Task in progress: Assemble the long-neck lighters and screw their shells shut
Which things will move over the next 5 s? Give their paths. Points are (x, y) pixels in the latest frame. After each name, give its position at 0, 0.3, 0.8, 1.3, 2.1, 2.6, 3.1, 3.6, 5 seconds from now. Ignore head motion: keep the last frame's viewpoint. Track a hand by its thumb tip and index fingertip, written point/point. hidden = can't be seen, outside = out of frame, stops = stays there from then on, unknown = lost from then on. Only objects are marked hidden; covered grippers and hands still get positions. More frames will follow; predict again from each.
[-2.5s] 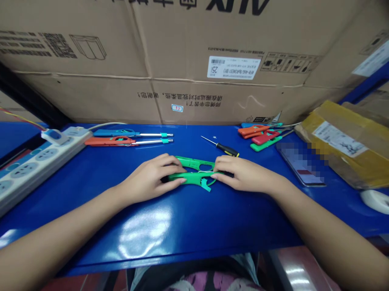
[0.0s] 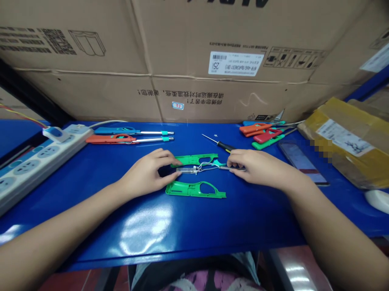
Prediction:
clear lighter gas tank: (185, 170) (187, 169) (188, 171) (188, 172) (192, 174) (196, 176) (192, 185) stops
metal lighter neck with wires: (234, 169) (234, 167) (228, 167) (230, 173) (235, 179) hidden hidden hidden hidden
left hand: (181, 172)/(183, 166) (178, 169)/(181, 165) (183, 175)/(187, 170) (183, 174)/(186, 170) (185, 179)/(190, 173) (178, 197)/(186, 178) (189, 194)/(193, 183) (189, 195)/(195, 179) (187, 189)/(200, 185)
right hand: (233, 169)/(232, 172) (223, 165)/(223, 163) (217, 168)/(216, 167) (216, 174)/(218, 173) (211, 169)/(209, 165) (207, 183)/(202, 177) (205, 190)/(199, 185) (205, 191)/(198, 180) (208, 187)/(208, 187)

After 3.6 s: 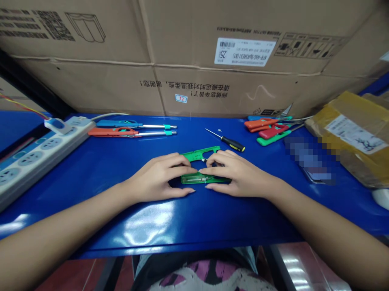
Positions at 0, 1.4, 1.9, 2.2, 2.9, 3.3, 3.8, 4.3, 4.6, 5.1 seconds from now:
green lighter shell half: (196, 179) (200, 178) (200, 178) (200, 178) (200, 179) (202, 180) stops
left hand: (192, 190)/(198, 174) (191, 184)/(204, 180) (192, 185)/(203, 180) (191, 186)/(201, 182) (194, 185)/(201, 182) (194, 183)/(204, 180) (194, 181)/(203, 179) (195, 183)/(199, 184) (194, 182)/(200, 180) (193, 187)/(204, 180)
right hand: (209, 186)/(201, 175) (211, 182)/(211, 182) (209, 178)/(210, 181) (209, 176)/(211, 180) (207, 178)/(211, 181) (210, 170)/(212, 175) (209, 173)/(211, 177) (207, 174)/(211, 177) (212, 162)/(217, 167) (235, 176)/(237, 175)

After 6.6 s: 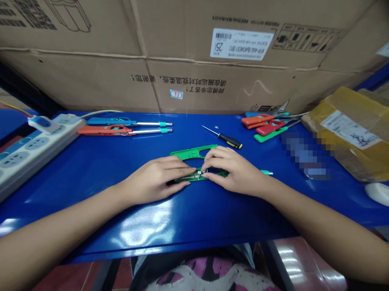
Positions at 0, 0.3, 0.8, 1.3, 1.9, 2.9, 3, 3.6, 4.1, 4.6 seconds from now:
metal lighter neck with wires: (243, 172) (237, 172) (229, 171) (229, 166) hidden hidden hidden hidden hidden (238, 176)
left hand: (187, 184)/(199, 174) (188, 185)/(200, 172) (187, 185)/(202, 170) (192, 182)/(199, 166) (193, 176)/(197, 174) (193, 189)/(200, 165) (190, 188)/(200, 166) (190, 185)/(199, 166) (191, 186)/(200, 173) (189, 185)/(200, 177)
right hand: (204, 176)/(203, 174) (203, 172)/(200, 173) (207, 172)/(205, 165) (208, 167)/(209, 168) (213, 161)/(212, 167) (204, 170)/(200, 171) (205, 169)/(200, 169) (207, 173)/(203, 175) (207, 176)/(203, 177) (222, 168)/(223, 169)

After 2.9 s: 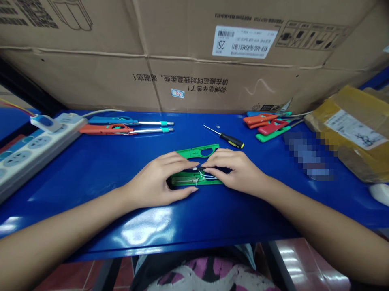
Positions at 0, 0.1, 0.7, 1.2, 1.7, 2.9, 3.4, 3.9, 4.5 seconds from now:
green lighter shell half: (196, 179) (195, 179) (196, 178) (196, 178) (201, 177) (194, 168) (193, 168) (195, 172) (199, 176)
metal lighter neck with wires: hidden hidden hidden hidden (240, 176) (235, 167) (235, 169) (229, 173) (227, 175)
left hand: (194, 188)/(202, 165) (192, 188)/(201, 165) (191, 185)/(201, 166) (192, 186)/(201, 173) (191, 185)/(202, 176) (183, 174)/(193, 167) (183, 173)/(193, 168) (184, 178)/(194, 172) (194, 186)/(200, 178)
right hand: (206, 170)/(202, 171) (207, 169)/(202, 169) (208, 173)/(205, 175) (208, 176)/(204, 177) (224, 168)/(225, 169) (221, 166)/(223, 169) (222, 169)/(226, 174) (210, 178)/(211, 175) (208, 185)/(208, 182)

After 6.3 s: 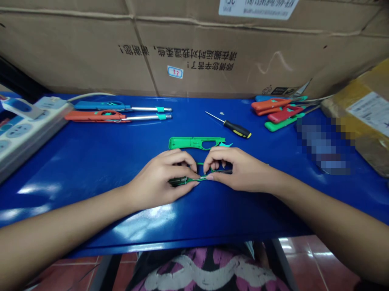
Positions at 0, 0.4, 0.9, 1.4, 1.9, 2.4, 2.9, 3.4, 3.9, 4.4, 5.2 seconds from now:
left hand: (197, 181)/(204, 180) (195, 184)/(202, 184) (194, 185)/(205, 183) (196, 181)/(203, 181) (192, 182)/(196, 188) (193, 187)/(196, 188) (190, 184)/(197, 188) (188, 185)/(196, 190) (195, 188)/(195, 191) (194, 187)/(195, 192) (193, 185)/(197, 186)

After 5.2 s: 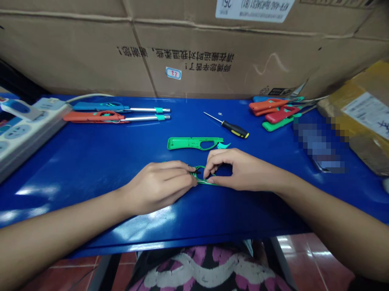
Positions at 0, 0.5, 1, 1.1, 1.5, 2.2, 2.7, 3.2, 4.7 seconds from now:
green lighter shell half: (199, 177) (193, 175) (191, 174) (191, 174) (190, 174) (189, 174) (189, 173) (190, 173) (192, 172)
teal plastic trigger: (223, 146) (222, 146) (207, 163) (205, 164) (202, 170) (199, 170) stops
metal lighter neck with wires: hidden (243, 178) (233, 178) (231, 178) hidden hidden (246, 169) stops
left hand: (191, 184)/(195, 186) (193, 184)/(198, 179) (187, 173)/(192, 165) (186, 177)/(191, 165) (179, 179)/(187, 171) (181, 179)/(185, 172) (181, 180)/(186, 173) (183, 179)/(188, 170) (193, 176)/(199, 175)
right hand: (210, 179)/(205, 180) (227, 150)/(224, 143) (214, 165)/(216, 165) (213, 168)/(213, 168) (213, 174)/(213, 178) (208, 173)/(211, 177) (208, 173)/(211, 175) (209, 173)/(211, 176) (207, 174)/(207, 176)

